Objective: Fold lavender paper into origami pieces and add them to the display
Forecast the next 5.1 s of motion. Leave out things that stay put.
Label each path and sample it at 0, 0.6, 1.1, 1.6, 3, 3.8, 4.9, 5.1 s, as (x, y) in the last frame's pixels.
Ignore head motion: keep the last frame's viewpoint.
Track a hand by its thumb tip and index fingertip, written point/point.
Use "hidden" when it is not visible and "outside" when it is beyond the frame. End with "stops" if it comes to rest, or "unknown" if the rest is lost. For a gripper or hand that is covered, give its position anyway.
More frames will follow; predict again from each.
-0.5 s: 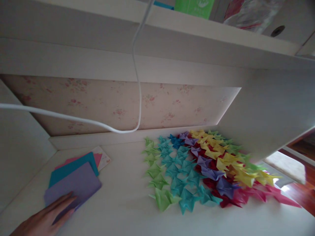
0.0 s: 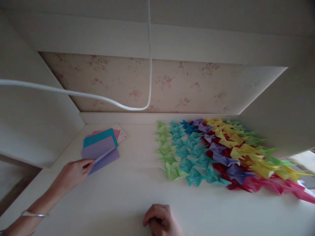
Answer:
lavender paper sheet: (100, 153) (140, 180) (151, 206) (153, 209) (147, 202) (144, 197) (142, 225) (143, 225)
left hand: (93, 159)/(91, 161) (117, 183)/(117, 183) (133, 194)/(134, 181) (137, 216)/(139, 204) (131, 192)/(128, 197) (130, 191)/(127, 197) (143, 212)/(145, 218) (145, 212)/(147, 218)
right hand: (149, 223)/(141, 230) (167, 198)/(170, 175) (167, 205)/(161, 196) (168, 210)/(163, 203) (171, 197)/(165, 183) (166, 205)/(160, 208) (155, 214)/(158, 209) (156, 209)/(159, 213)

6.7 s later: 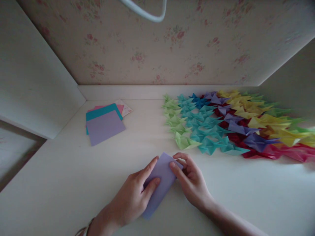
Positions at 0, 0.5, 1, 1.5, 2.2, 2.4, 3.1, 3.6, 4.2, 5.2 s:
lavender paper sheet: (160, 183) (160, 187) (159, 189) (158, 182) (169, 159) (165, 163) (162, 162) (161, 160) (160, 158) (155, 155)
left hand: (157, 179)/(159, 157) (156, 176)/(160, 158) (156, 177)/(159, 159) (153, 172)/(157, 156) (161, 157)/(163, 141) (157, 160)/(161, 144) (154, 157)/(155, 144) (152, 154)/(152, 142) (150, 152)/(150, 140) (145, 151)/(143, 138)
right hand: (171, 162)/(172, 161) (169, 162)/(164, 168) (171, 159)/(167, 169) (173, 156)/(170, 160) (174, 143)/(170, 145) (174, 144)/(168, 149) (173, 144)/(168, 154) (169, 149)/(167, 160) (163, 157)/(161, 170) (153, 183)/(151, 193)

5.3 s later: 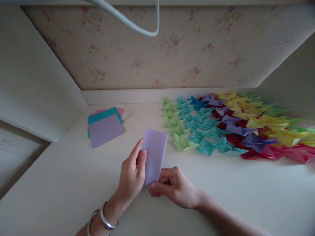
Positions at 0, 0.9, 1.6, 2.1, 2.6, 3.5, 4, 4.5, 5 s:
lavender paper sheet: (154, 156) (160, 164) (157, 159) (160, 163) (162, 165) (160, 152) (159, 168) (158, 170) (155, 170)
left hand: (144, 152)/(142, 140) (151, 156)/(152, 145) (147, 154)/(146, 143) (153, 157)/(153, 144) (153, 158)/(153, 145) (159, 162)/(163, 156) (155, 156)/(156, 149) (154, 157)/(156, 150) (152, 155)/(154, 153)
right hand: (150, 183)/(149, 194) (176, 145)/(169, 148) (149, 188)/(147, 197) (163, 158)/(162, 172) (186, 141)/(180, 143) (170, 157)/(167, 165) (167, 161)/(171, 172) (165, 162)/(165, 157) (165, 160)/(167, 163)

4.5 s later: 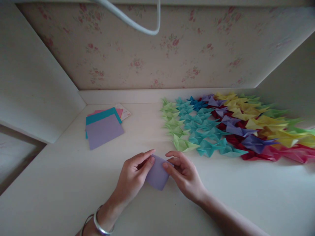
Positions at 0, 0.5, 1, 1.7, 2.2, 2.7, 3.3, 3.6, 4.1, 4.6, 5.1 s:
lavender paper sheet: (158, 172) (155, 172) (154, 170) (155, 172) (154, 169) (153, 169) (153, 170) (153, 170) (153, 170) (158, 166) (158, 166)
left hand: (154, 159)/(156, 151) (152, 157)/(153, 155) (150, 156)/(151, 154) (150, 155)/(151, 155) (147, 154)/(149, 154) (149, 160)/(154, 160) (148, 162)/(154, 162) (147, 159)/(151, 161) (146, 155)/(148, 155) (153, 156)/(152, 150) (152, 157)/(153, 163)
right hand: (165, 164)/(165, 158) (165, 162)/(167, 165) (162, 161)/(166, 163) (162, 161)/(164, 164) (163, 164)/(160, 162) (161, 165)/(163, 167) (161, 171)/(161, 169) (161, 167)/(159, 170) (162, 162)/(162, 165) (166, 158)/(169, 157) (163, 157)/(163, 168)

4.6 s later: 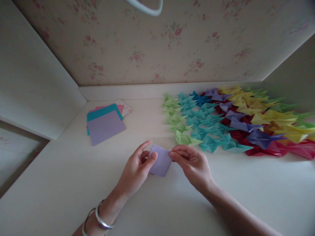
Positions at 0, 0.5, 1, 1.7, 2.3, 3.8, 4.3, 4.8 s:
lavender paper sheet: (160, 161) (160, 161) (158, 160) (156, 157) (163, 164) (162, 156) (162, 154) (169, 154)
left hand: (155, 151)/(154, 146) (154, 153)/(155, 158) (149, 151)/(151, 157) (149, 150)/(150, 155) (157, 153)/(160, 156) (153, 148)/(158, 146) (151, 147)/(157, 146) (153, 152)/(154, 145)
right hand: (169, 153)/(171, 153) (165, 153)/(165, 163) (161, 158)/(164, 171) (160, 164)/(162, 176) (174, 150)/(174, 169) (163, 188)/(161, 148) (172, 161)/(160, 152) (177, 148)/(168, 145)

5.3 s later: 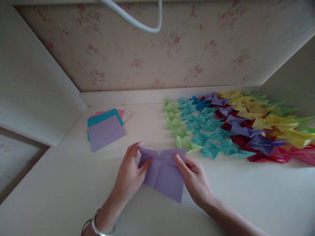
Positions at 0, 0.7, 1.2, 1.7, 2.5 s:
lavender paper sheet: (163, 172) (159, 163) (160, 161) (159, 160) (152, 155)
left hand: (149, 157)/(144, 143) (145, 151)/(139, 143) (141, 152)/(138, 139) (143, 150)/(141, 145) (135, 146)/(133, 152)
right hand: (174, 155)/(171, 165) (173, 155)/(170, 154) (175, 151)/(172, 145) (175, 152)/(173, 143) (178, 148)/(170, 148)

